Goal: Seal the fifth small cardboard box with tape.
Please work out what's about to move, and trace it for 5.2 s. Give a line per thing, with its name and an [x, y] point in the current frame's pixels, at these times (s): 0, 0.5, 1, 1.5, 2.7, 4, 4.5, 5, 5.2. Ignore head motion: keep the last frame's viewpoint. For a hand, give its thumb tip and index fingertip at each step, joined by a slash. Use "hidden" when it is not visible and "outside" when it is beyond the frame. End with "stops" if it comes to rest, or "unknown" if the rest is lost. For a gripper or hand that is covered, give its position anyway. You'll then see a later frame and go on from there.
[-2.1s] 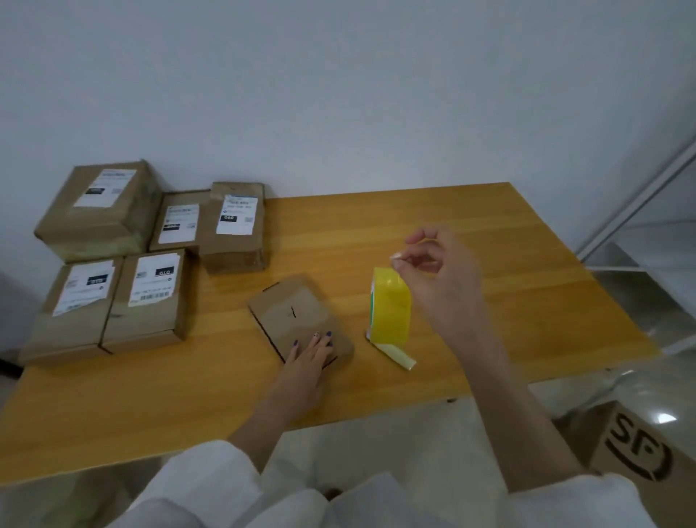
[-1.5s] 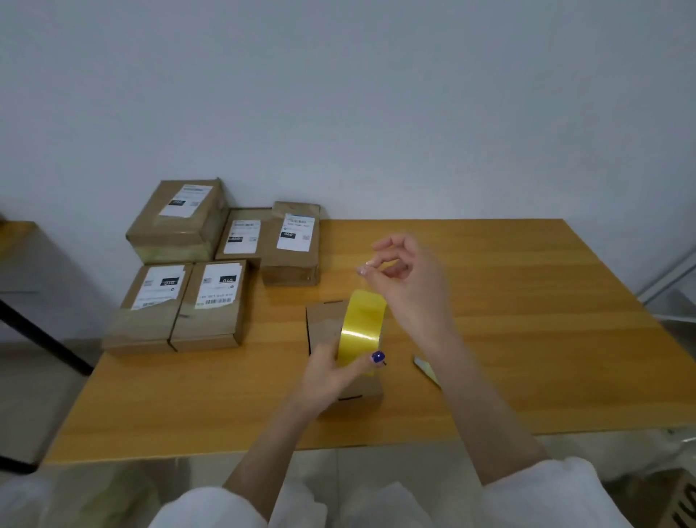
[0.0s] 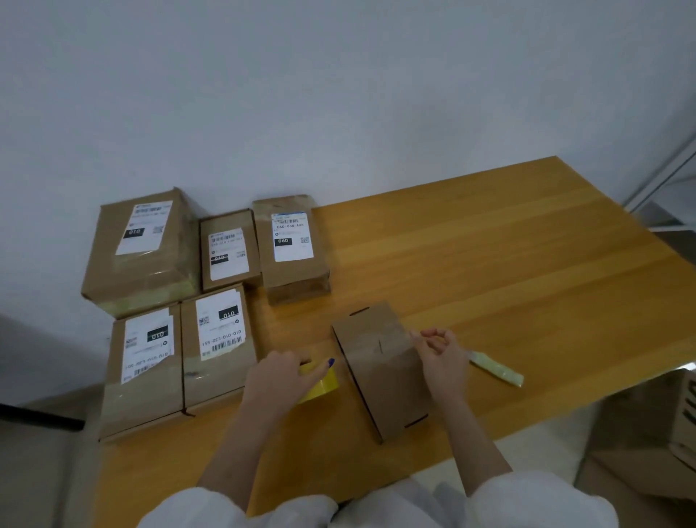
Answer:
yellow roll of packing tape: [315, 380] [318, 372] [314, 366] [307, 368] stops
right hand: [414, 329]/[424, 337] [411, 327]/[420, 331] [400, 316]/[411, 307] [400, 311]/[410, 305] [387, 337]/[397, 323] [382, 332]/[397, 327] [400, 323]/[406, 323] [385, 323]/[401, 313] [367, 330]/[401, 315]

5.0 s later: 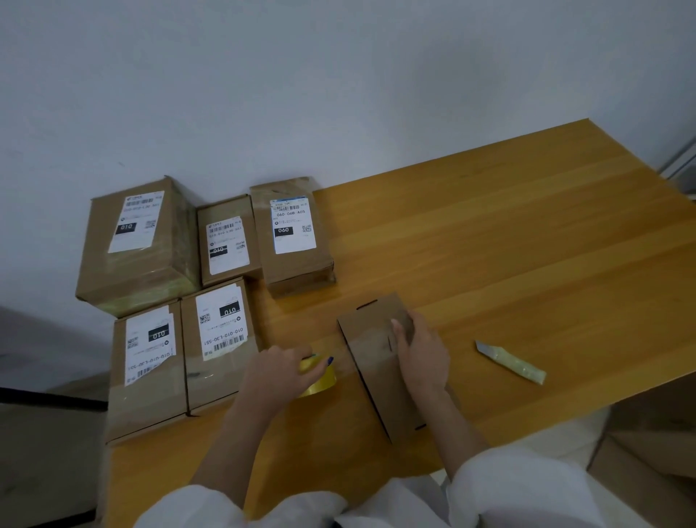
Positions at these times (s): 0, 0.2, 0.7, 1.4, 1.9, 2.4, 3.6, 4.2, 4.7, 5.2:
small flat cardboard box: [387, 366] [389, 366] [385, 366] [387, 364] [389, 365] [388, 363] [395, 360] [399, 360] stops
left hand: [328, 351]/[314, 354] [329, 349]/[314, 354] [335, 348]/[317, 355] [329, 346]/[311, 353] [327, 347]/[315, 348] [330, 344]/[316, 348] [326, 339]/[314, 334] [336, 336]/[320, 332] [351, 336]/[327, 352] [347, 336]/[321, 357]
right hand: [394, 319]/[411, 306] [374, 328]/[411, 309] [368, 328]/[407, 314] [401, 323]/[411, 313] [398, 321]/[410, 317] [364, 320]/[398, 293] [358, 373]/[376, 308] [359, 372]/[372, 326] [352, 377]/[349, 358] [350, 346]/[357, 330]

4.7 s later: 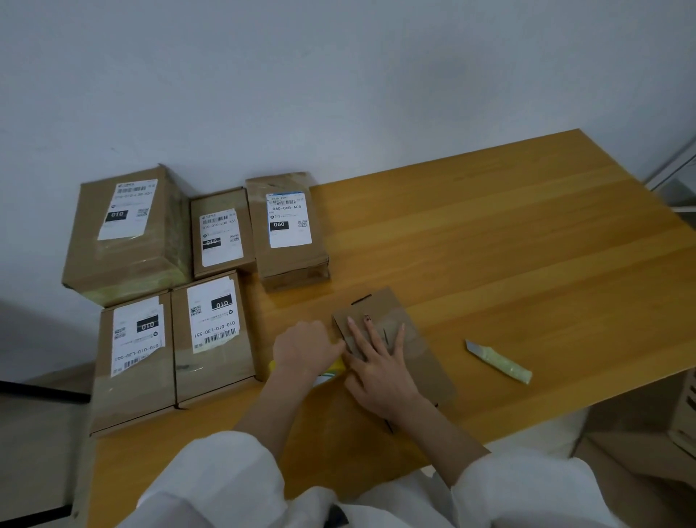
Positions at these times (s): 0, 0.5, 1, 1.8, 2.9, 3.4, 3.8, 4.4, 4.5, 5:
small flat cardboard box: [394, 357] [394, 358] [390, 359] [433, 341] [431, 345] [429, 340] [429, 331] [431, 320] [431, 318] [416, 313]
yellow roll of packing tape: [318, 369] [320, 368] [317, 363] [379, 321] [383, 326] [371, 331] [364, 340] [306, 391] [298, 392] [293, 354]
left hand: [345, 332]/[320, 348] [341, 333]/[314, 353] [335, 330]/[310, 349] [388, 295]/[378, 316] [384, 298]/[385, 307] [388, 310]/[369, 302] [375, 315]/[355, 339] [338, 341]/[314, 367] [334, 346]/[302, 371] [315, 316]/[300, 315]
right hand: [345, 374]/[341, 354] [343, 343]/[350, 327] [342, 334]/[374, 294] [411, 286]/[404, 288] [404, 264]/[418, 275] [386, 277]/[420, 264] [399, 277]/[428, 263] [396, 272]/[417, 252] [394, 271]/[417, 253] [401, 240]/[415, 233]

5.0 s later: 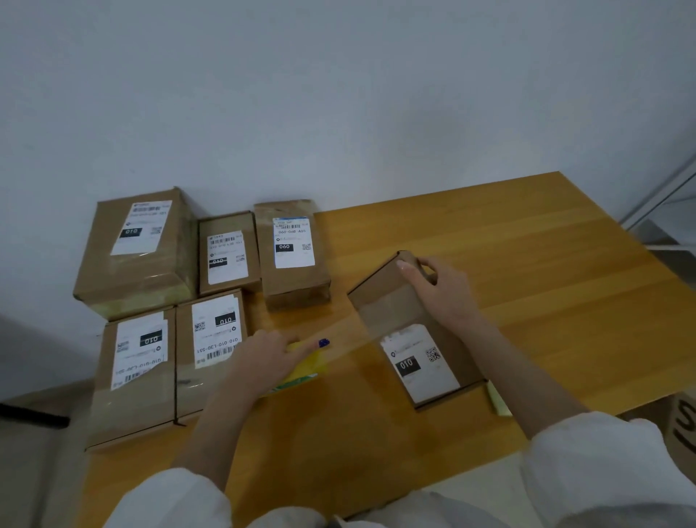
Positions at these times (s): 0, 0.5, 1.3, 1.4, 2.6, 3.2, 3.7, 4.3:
small flat cardboard box: [413, 332] [414, 342] [404, 398] [401, 401] [401, 407] [408, 391] [414, 388] [429, 389]
yellow roll of packing tape: [296, 368] [307, 361] [307, 407] [309, 407] [313, 404] [331, 385] [355, 377] [373, 372]
left hand: [319, 331]/[303, 331] [322, 332]/[307, 330] [331, 377]/[310, 366] [333, 376]/[312, 364] [334, 372]/[312, 365] [354, 349]/[338, 353] [379, 346]/[362, 344] [398, 341]/[378, 347]
right hand: [401, 263]/[413, 257] [410, 256]/[401, 262] [412, 329]/[409, 357] [406, 326]/[413, 329] [360, 418]/[386, 344] [390, 386]/[401, 331] [406, 372]/[403, 341] [406, 296]/[416, 339]

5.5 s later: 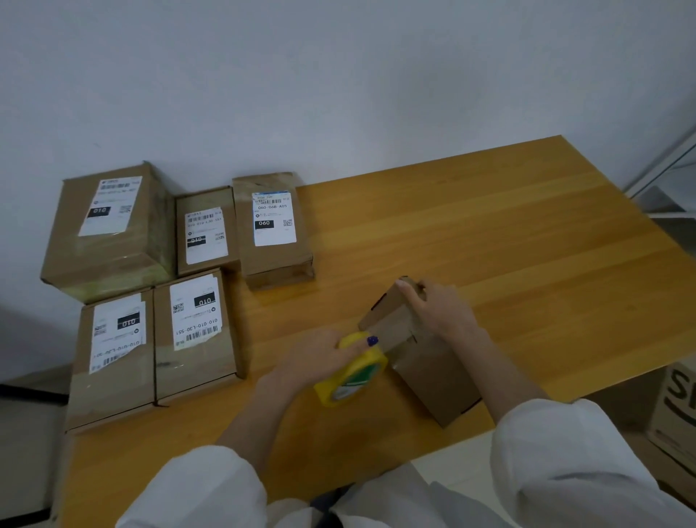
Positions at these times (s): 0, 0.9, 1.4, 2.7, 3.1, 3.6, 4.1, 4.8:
small flat cardboard box: [424, 353] [419, 349] [411, 331] [383, 383] [383, 389] [374, 391] [383, 385] [398, 382]
yellow roll of packing tape: [351, 369] [304, 388] [294, 369] [290, 383] [288, 382] [285, 383] [304, 380] [337, 365]
left hand: [375, 337]/[339, 361] [334, 348]/[306, 341] [322, 335]/[295, 332] [309, 351]/[289, 353] [299, 343]/[283, 353] [304, 342]/[287, 349] [322, 338]/[311, 336] [365, 328]/[343, 323]
right hand: [399, 281]/[419, 292] [407, 270]/[410, 304] [399, 239]/[404, 284] [375, 298]/[381, 313] [378, 294]/[387, 300] [329, 391]/[374, 319] [357, 371]/[395, 313] [379, 347]/[395, 319]

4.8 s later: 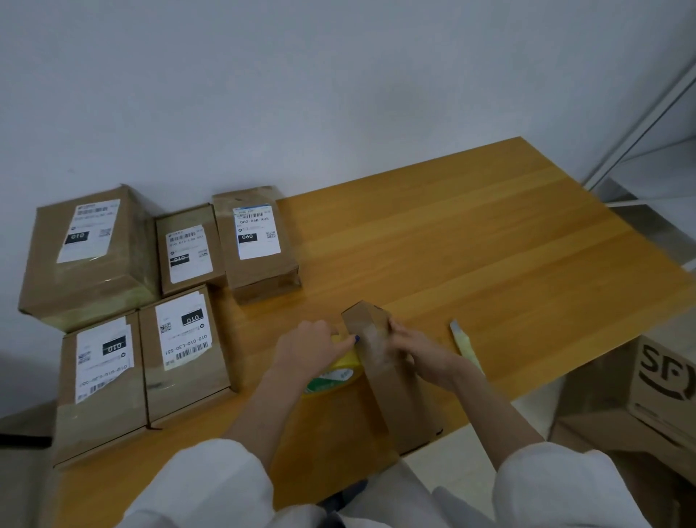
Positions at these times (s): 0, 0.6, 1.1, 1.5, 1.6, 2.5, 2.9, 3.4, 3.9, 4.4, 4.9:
small flat cardboard box: [391, 377] [410, 367] [403, 366] [405, 364] [405, 360] [405, 356] [399, 355] [398, 348] [397, 349] [381, 381] [378, 374]
yellow roll of packing tape: [332, 367] [354, 359] [349, 363] [343, 364] [339, 365] [265, 416] [270, 402] [272, 395] [283, 381] [305, 381] [314, 366]
left hand: [355, 328]/[334, 326] [360, 326]/[367, 343] [363, 336]/[342, 333] [359, 332]/[353, 346] [356, 330]/[347, 338] [284, 360]/[263, 390] [292, 354]/[272, 350] [289, 347]/[273, 347] [294, 342]/[279, 338] [313, 338]/[303, 330] [335, 325]/[318, 327]
right hand: [371, 343]/[383, 318] [374, 299]/[387, 304] [358, 312]/[393, 305] [370, 298]/[400, 291] [368, 299]/[399, 293] [367, 294]/[393, 292] [382, 275]/[395, 282] [379, 252]/[375, 270] [383, 245]/[371, 274] [373, 293]/[362, 340] [358, 283]/[344, 311]

